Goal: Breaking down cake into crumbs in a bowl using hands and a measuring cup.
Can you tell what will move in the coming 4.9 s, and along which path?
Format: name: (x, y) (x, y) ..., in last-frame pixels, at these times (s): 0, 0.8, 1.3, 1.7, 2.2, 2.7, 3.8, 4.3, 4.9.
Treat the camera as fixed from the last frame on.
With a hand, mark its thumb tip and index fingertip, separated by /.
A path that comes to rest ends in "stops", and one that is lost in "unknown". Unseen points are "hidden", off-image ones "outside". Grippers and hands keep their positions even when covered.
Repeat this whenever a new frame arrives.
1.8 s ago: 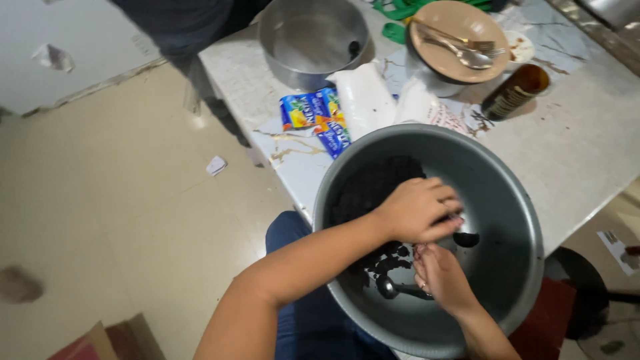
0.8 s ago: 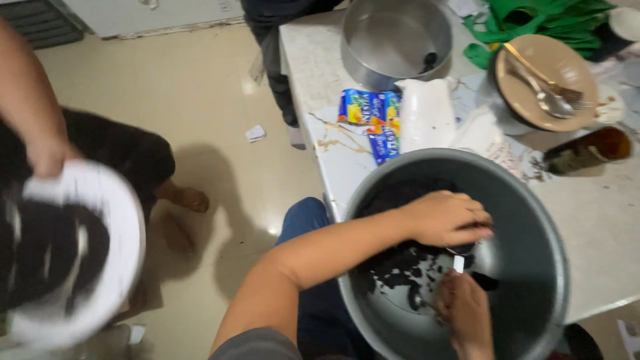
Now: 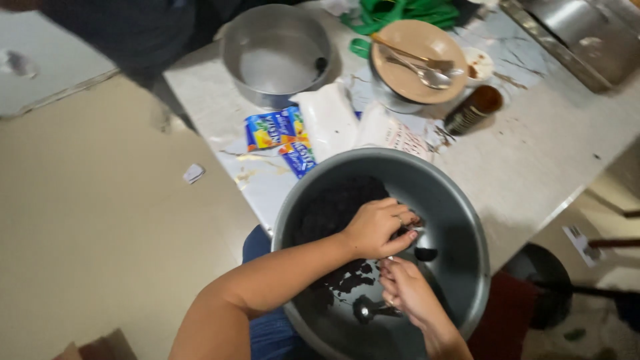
metal measuring spoon set: (388, 264) (382, 265) (382, 250) (379, 257) (372, 266) (372, 260) (403, 249) (401, 249) (397, 251)
dark crumbled cake: (335, 212) (335, 212) (335, 212) (335, 212) (335, 212) (335, 212) (342, 245) stops
left hand: (413, 238)/(414, 224) (421, 246)/(445, 206) (384, 180)/(392, 145) (399, 196)/(413, 208) (413, 232)/(388, 241) (408, 221)/(384, 231) (373, 230)/(362, 222) (412, 242)/(405, 247) (406, 232)/(398, 241)
right hand: (390, 261)/(392, 274) (380, 266)/(379, 279) (384, 269)/(381, 279) (376, 265)/(374, 277) (367, 273)/(365, 283) (369, 272)/(368, 282) (400, 264)/(405, 280) stops

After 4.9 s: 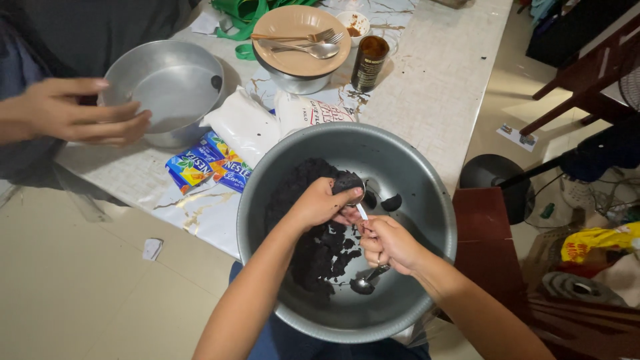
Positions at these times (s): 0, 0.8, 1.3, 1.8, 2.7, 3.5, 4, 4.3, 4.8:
metal measuring spoon set: (361, 212) (330, 264) (335, 270) (324, 265) (345, 231) (349, 220) (358, 228) (344, 217) (350, 208)
dark crumbled cake: (312, 232) (319, 205) (341, 196) (376, 210) (314, 238) (301, 234) (311, 212) (326, 237) (320, 236)
left hand: (360, 191)/(359, 203) (357, 213)/(352, 193) (372, 211)/(374, 202) (361, 199)/(351, 188) (336, 180)/(324, 177) (349, 181)/(355, 200) (358, 199)/(344, 211) (340, 174)/(330, 190) (320, 203)/(318, 194)
right hand: (367, 224)/(375, 235) (341, 273)/(354, 283) (342, 279)/(351, 287) (343, 278)/(352, 287) (344, 227)/(343, 232) (358, 223)/(357, 230) (357, 228)/(359, 238) (354, 222)/(358, 233) (362, 214)/(362, 227)

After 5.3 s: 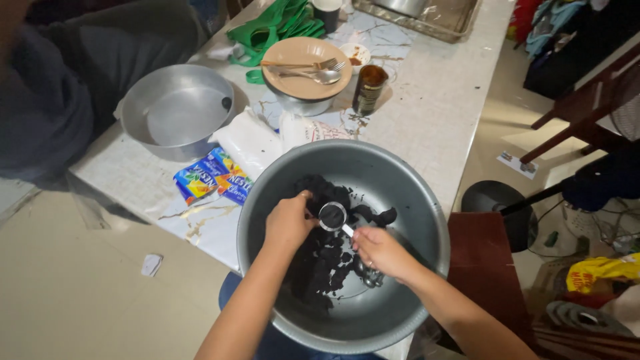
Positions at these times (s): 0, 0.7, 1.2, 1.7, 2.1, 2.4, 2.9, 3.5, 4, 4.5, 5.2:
metal measuring spoon set: (346, 228) (350, 244) (339, 242) (344, 254) (350, 270) (351, 274) (343, 228) (353, 234) (347, 262) (338, 234) (335, 242)
left hand: (312, 224)/(312, 195) (355, 210)/(340, 226) (345, 203)/(349, 198) (348, 205)/(345, 169) (357, 223)/(361, 190) (364, 243)/(370, 199) (303, 199)/(291, 159) (355, 193)/(350, 184) (358, 201)/(352, 200) (290, 166)/(294, 168) (313, 167)/(361, 196)
right hand: (356, 234)/(357, 247) (347, 245)/(349, 256) (345, 248)/(352, 261) (342, 249)/(343, 258) (341, 254)/(338, 262) (343, 261)/(339, 268) (351, 248)/(350, 253) (357, 235)/(357, 245) (346, 247)/(348, 260) stops

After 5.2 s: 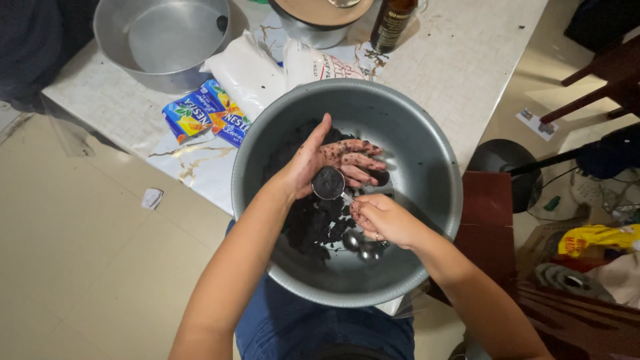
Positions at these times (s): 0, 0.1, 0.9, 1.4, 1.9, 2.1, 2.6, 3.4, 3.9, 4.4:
metal measuring spoon set: (344, 198) (348, 197) (378, 174) (369, 175) (355, 203) (352, 200) (355, 220) (350, 206) (354, 182) (354, 198)
left hand: (326, 113)/(378, 151) (339, 122)/(380, 151) (369, 175)/(382, 145) (339, 141)/(350, 118) (358, 141)/(359, 152) (355, 132)/(352, 136) (374, 155)/(368, 153) (359, 140)/(360, 144) (304, 94)/(307, 90) (363, 135)/(355, 162)
right hand: (356, 205)/(358, 219) (355, 205)/(359, 219) (386, 178)/(392, 192) (382, 189)/(383, 199) (354, 214)/(359, 223) (355, 213)/(359, 221) (355, 212)/(357, 222) (349, 211)/(355, 223) (361, 199)/(360, 210) (354, 210)/(357, 223)

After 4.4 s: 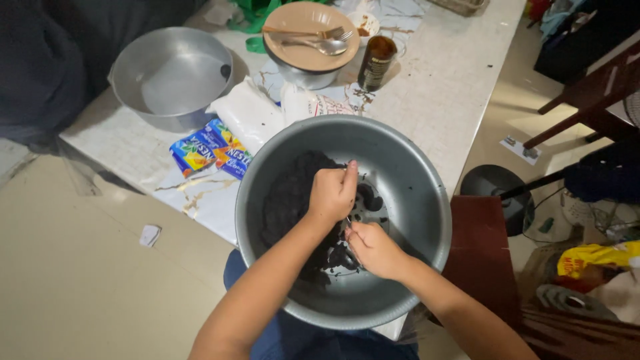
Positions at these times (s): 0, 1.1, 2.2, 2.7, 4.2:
metal measuring spoon set: (348, 223) (352, 209) (369, 200) (332, 259) (356, 231)
dark crumbled cake: (294, 205) (294, 205) (294, 205) (294, 205) (324, 211)
left hand: (354, 164)/(347, 189) (300, 131)/(300, 128) (362, 179)/(358, 181) (349, 194)/(367, 171) (318, 157)/(308, 175)
right hand: (348, 234)/(351, 247) (363, 225)/(369, 240) (373, 214)/(377, 225) (347, 268)/(357, 277) (374, 238)/(370, 230)

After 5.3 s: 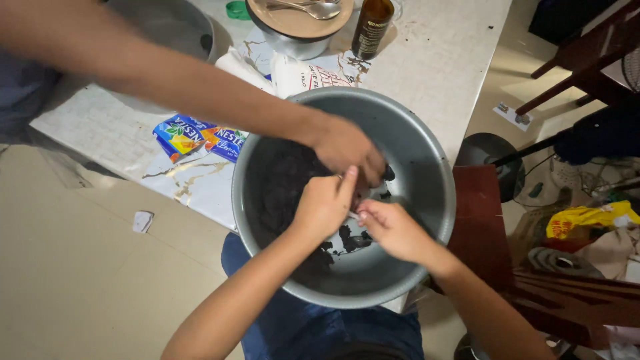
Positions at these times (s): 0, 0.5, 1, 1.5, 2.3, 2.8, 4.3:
metal measuring spoon set: (354, 215) (352, 214) (376, 181) (373, 163) (370, 169) (364, 169) (378, 165)
dark crumbled cake: (290, 190) (290, 190) (290, 190) (290, 190) (300, 181) (305, 182) (312, 188)
left hand: (356, 170)/(352, 192) (355, 171)/(344, 188) (332, 161)/(345, 172) (394, 239)/(388, 222) (333, 248)/(334, 227) (344, 255)/(326, 236) (367, 246)/(354, 249)
right hand: (360, 217)/(360, 223) (361, 215)/(359, 220) (389, 191)/(386, 204) (387, 168)/(384, 183) (386, 173)/(384, 191) (379, 175)/(376, 191) (396, 169)/(390, 187)

